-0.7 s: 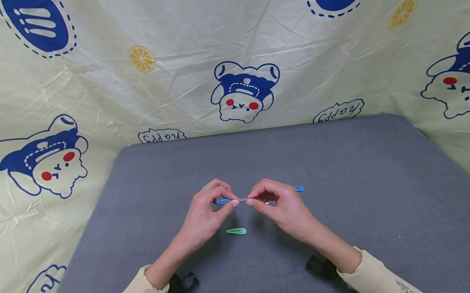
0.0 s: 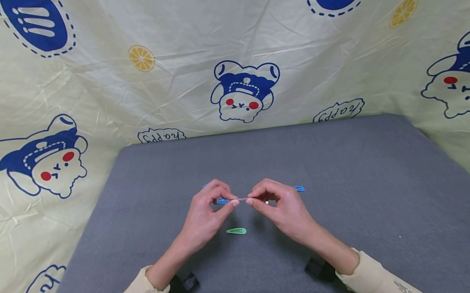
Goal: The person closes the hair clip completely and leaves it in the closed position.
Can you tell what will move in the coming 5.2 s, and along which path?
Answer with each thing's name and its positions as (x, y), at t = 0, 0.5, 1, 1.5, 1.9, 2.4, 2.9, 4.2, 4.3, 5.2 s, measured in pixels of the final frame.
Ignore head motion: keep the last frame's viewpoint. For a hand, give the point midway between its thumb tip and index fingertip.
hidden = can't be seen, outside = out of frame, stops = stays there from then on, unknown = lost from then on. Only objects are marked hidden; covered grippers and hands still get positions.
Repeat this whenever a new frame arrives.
pink snap hair clip: (242, 199) (242, 199) (243, 198) (243, 197) (243, 198) (243, 199) (243, 198) (244, 196) (243, 195) (246, 186)
left hand: (247, 202) (247, 201) (248, 201) (248, 200) (247, 200) (247, 202) (247, 201) (249, 199) (248, 197) (248, 189)
right hand: (256, 200) (256, 200) (256, 199) (256, 199) (257, 200) (256, 203) (256, 203) (257, 197) (257, 197) (261, 188)

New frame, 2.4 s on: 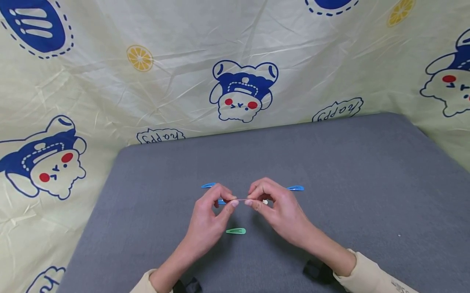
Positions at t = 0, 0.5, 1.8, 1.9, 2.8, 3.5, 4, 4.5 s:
pink snap hair clip: (242, 199) (242, 198) (243, 196) (242, 195) (245, 186) (248, 176) stops
left hand: (246, 202) (246, 201) (248, 198) (247, 197) (247, 188) (251, 178) stops
right hand: (255, 203) (255, 203) (256, 197) (256, 196) (261, 188) (264, 178) stops

